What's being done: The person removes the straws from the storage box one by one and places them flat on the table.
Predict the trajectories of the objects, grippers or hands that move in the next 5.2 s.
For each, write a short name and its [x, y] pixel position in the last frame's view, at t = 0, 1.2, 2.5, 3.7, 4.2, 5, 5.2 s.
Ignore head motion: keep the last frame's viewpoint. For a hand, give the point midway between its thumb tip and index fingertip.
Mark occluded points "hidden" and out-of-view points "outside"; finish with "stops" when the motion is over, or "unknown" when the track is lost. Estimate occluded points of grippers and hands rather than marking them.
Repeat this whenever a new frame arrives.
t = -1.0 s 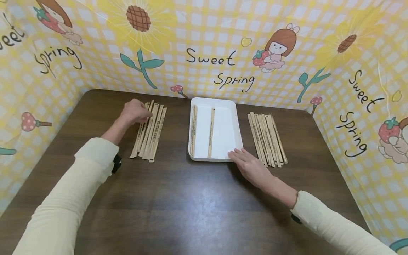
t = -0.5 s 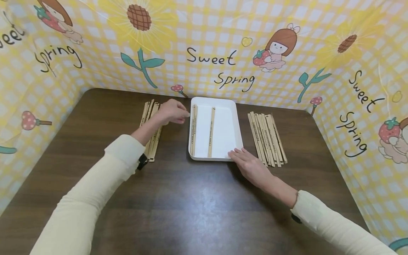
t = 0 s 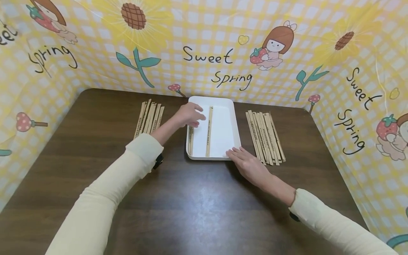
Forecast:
paper-wrapped straw: [209, 132] [209, 132] [187, 122] [142, 126] [135, 129] stops
left hand: [197, 115] [202, 127] [182, 112] [137, 115] [132, 117] [138, 111] [149, 111]

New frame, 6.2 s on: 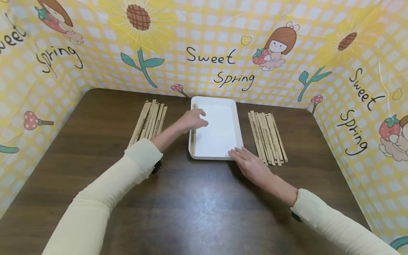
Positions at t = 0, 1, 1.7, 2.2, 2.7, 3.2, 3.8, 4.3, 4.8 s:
paper-wrapped straw: [194, 132] [200, 132] [203, 131] [203, 131] [205, 132] [204, 128] [187, 119] [161, 124] [151, 127]
paper-wrapped straw: [193, 132] [197, 132] [200, 132] stops
left hand: [199, 119] [200, 120] [196, 118] [197, 119] [198, 121] [197, 117] [182, 110] [158, 112] [141, 118]

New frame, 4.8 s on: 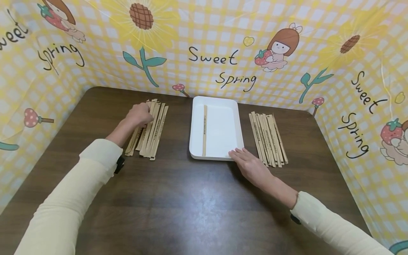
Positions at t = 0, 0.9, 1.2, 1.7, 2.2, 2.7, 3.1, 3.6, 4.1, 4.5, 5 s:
paper-wrapped straw: [205, 131] [205, 131] [205, 131] [205, 131] [206, 131] [206, 131] [206, 131] [205, 129] [196, 123] [180, 123] [162, 126]
left hand: [142, 117] [161, 114] [178, 111] [196, 112] [200, 125] [200, 127] [200, 127] [198, 125] [187, 118] [172, 118] [154, 122]

